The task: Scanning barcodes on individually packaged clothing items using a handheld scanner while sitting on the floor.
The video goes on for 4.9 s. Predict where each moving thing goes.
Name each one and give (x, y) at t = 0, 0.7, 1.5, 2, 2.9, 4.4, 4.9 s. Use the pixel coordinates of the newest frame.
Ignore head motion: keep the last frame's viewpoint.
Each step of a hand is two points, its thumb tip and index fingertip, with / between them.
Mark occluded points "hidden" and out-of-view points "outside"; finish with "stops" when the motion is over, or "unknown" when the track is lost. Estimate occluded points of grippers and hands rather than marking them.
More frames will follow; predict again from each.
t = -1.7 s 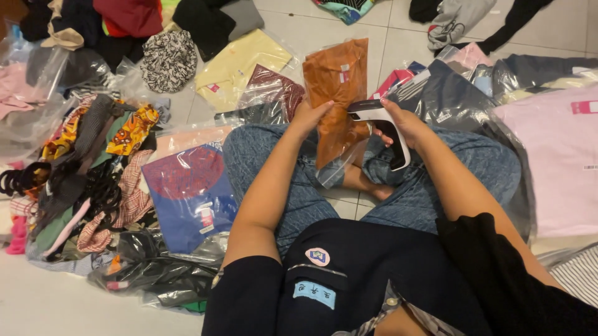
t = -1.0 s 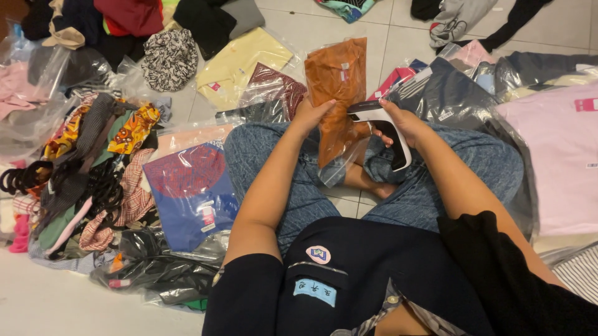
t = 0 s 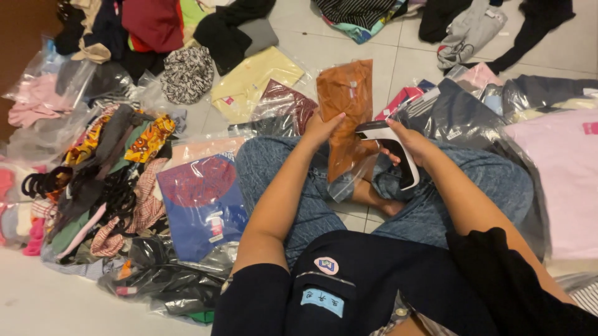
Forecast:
left hand: (346, 115)/(333, 111) (339, 109)/(332, 107) (334, 106)/(332, 107) (337, 107)/(333, 110) (338, 107)/(330, 107) (348, 112)/(336, 109) (348, 111)/(335, 109)
right hand: (384, 118)/(376, 143) (378, 122)/(375, 147) (376, 123)/(375, 149) (375, 124)/(375, 149) (376, 124)/(375, 149) (397, 107)/(383, 130) (394, 108)/(385, 134)

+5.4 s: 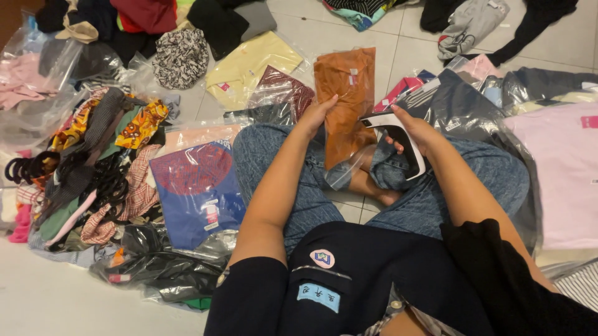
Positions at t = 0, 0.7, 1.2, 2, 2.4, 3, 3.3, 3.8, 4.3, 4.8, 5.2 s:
orange shirt in clear plastic bag: (347, 109) (343, 111) (344, 106) (340, 91) (351, 107) (345, 105) (350, 106) (347, 113) stops
white and black barcode scanner: (403, 136) (402, 139) (405, 132) (407, 126) (406, 129) (411, 137) (413, 142) (423, 154) (413, 152) stops
left hand: (346, 96)/(339, 98) (343, 92)/(334, 98) (326, 86)/(332, 91) (315, 84)/(320, 81) (340, 91)/(339, 91) (326, 89)/(333, 90) (335, 95)/(340, 96) (331, 106)/(333, 106) (339, 100)/(334, 89) (327, 95)/(327, 91) (328, 96)/(333, 95)
right hand: (390, 103)/(384, 130) (387, 106)/(382, 134) (399, 99)/(386, 125) (412, 94)/(384, 113) (408, 97)/(383, 118) (404, 108)/(388, 131) (405, 112)/(388, 132) (428, 118)/(405, 144) (406, 121)/(391, 146) stops

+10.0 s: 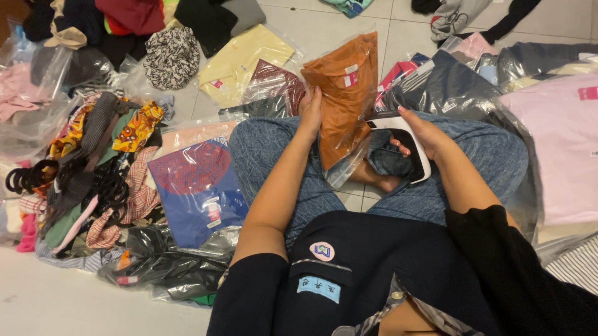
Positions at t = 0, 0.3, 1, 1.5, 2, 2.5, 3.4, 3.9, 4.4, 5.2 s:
white and black barcode scanner: (409, 135) (409, 136) (408, 136) (409, 136) (408, 135) (408, 136) (408, 136) (408, 135) (403, 131) (397, 132)

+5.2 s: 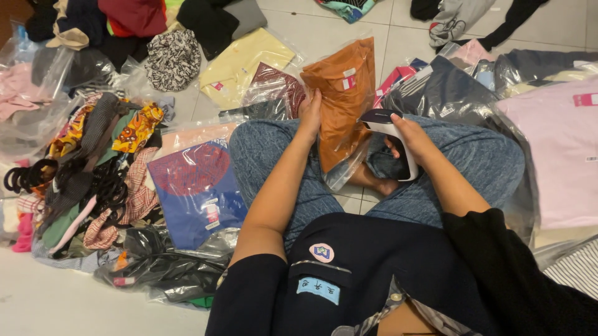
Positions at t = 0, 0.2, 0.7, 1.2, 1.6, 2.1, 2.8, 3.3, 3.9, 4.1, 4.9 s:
orange shirt in clear plastic bag: (340, 105) (341, 105) (339, 105) (340, 106) (340, 106) (339, 106) (339, 106) (338, 105) (339, 106) (340, 105) (329, 95)
left hand: (320, 88)/(325, 91) (319, 89)/(324, 93) (321, 89)/(325, 93) (320, 89)/(324, 89) (321, 89)/(325, 91) (321, 89)/(327, 94) (320, 88)/(327, 94) (319, 89)/(327, 92) (319, 89)/(325, 91) (319, 88)/(326, 92) (292, 87)/(297, 81)

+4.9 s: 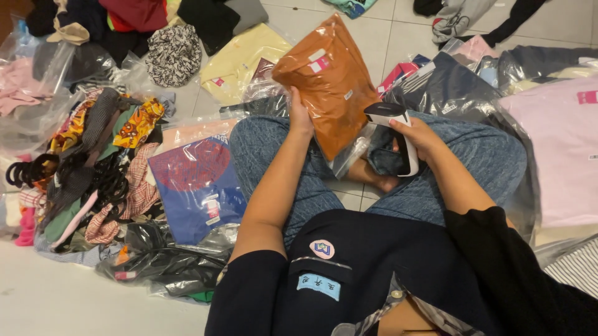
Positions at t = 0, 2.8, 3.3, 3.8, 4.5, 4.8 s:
white and black barcode scanner: (397, 132) hidden (529, 153) (389, 95) (401, 101) (431, 118)
yellow shirt in clear plastic bag: (243, 62) (243, 62) (243, 62) (243, 62) (237, 61) (280, 60)
maroon garment in clear plastic bag: (267, 82) (267, 82) (267, 82) (267, 45) (254, 71) (224, 74)
left hand: (293, 81)/(298, 76) (351, 112)/(353, 115) (287, 66)/(270, 62) (304, 55)/(290, 45) (263, 65)/(263, 67) (275, 86)/(270, 81)

